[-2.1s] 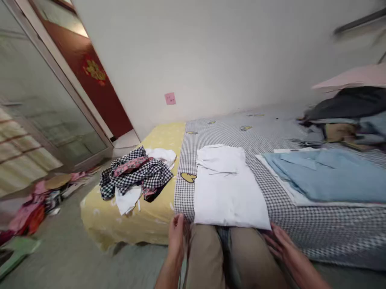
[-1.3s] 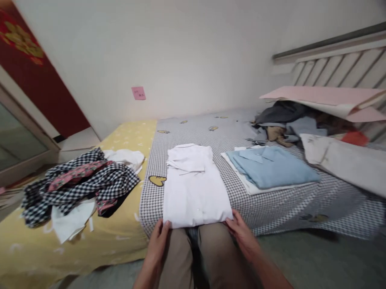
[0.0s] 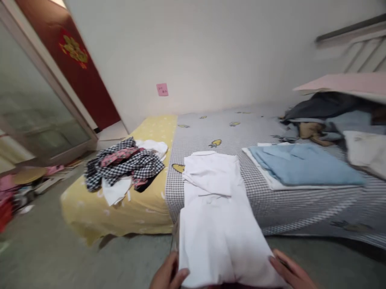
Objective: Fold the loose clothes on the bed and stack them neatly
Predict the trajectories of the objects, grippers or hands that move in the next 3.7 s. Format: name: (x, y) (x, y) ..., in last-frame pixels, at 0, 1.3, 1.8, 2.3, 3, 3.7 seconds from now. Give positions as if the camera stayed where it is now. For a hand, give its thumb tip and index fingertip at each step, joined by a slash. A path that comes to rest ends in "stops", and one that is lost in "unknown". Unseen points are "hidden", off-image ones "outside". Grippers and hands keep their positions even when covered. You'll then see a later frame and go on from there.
white collared shirt: (220, 218) (210, 197) (210, 171) (209, 172) (210, 169) (206, 174)
left hand: (185, 269)/(185, 264) (186, 223)/(201, 224) (190, 162)/(191, 166) (189, 162)/(183, 162) (205, 162)/(208, 155) (184, 152)/(183, 145)
right hand: (267, 255)/(266, 258) (241, 235)/(234, 232) (227, 162)/(222, 162) (226, 162)/(226, 155) (212, 165)/(210, 156) (216, 149)/(216, 141)

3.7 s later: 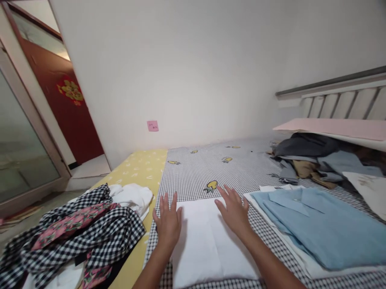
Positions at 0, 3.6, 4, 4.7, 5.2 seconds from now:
white collared shirt: (208, 241) (221, 245) (217, 246) (216, 247) (217, 244)
left hand: (177, 209)/(175, 196) (192, 251)/(188, 228) (200, 249)/(202, 234) unknown
right hand: (219, 202)/(216, 190) (244, 235)/(237, 219) (241, 249)/(237, 232) stops

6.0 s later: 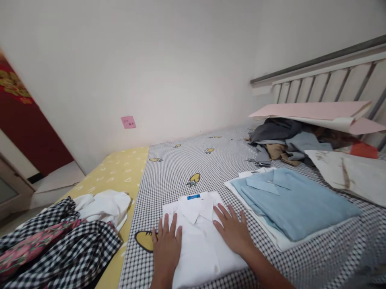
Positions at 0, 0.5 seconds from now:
left hand: (178, 227)/(175, 213) (168, 259)/(169, 243)
right hand: (215, 219)/(213, 206) (224, 212)/(222, 204)

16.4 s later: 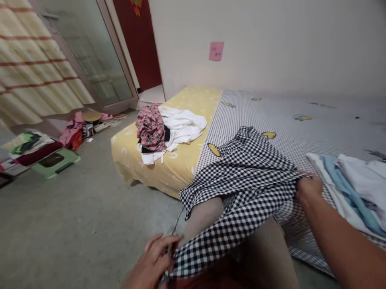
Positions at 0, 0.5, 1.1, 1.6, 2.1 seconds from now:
right hand: (298, 171)/(289, 166) (295, 170)/(297, 172) (299, 171)/(299, 171) (300, 177)/(296, 171) (299, 176)/(295, 171)

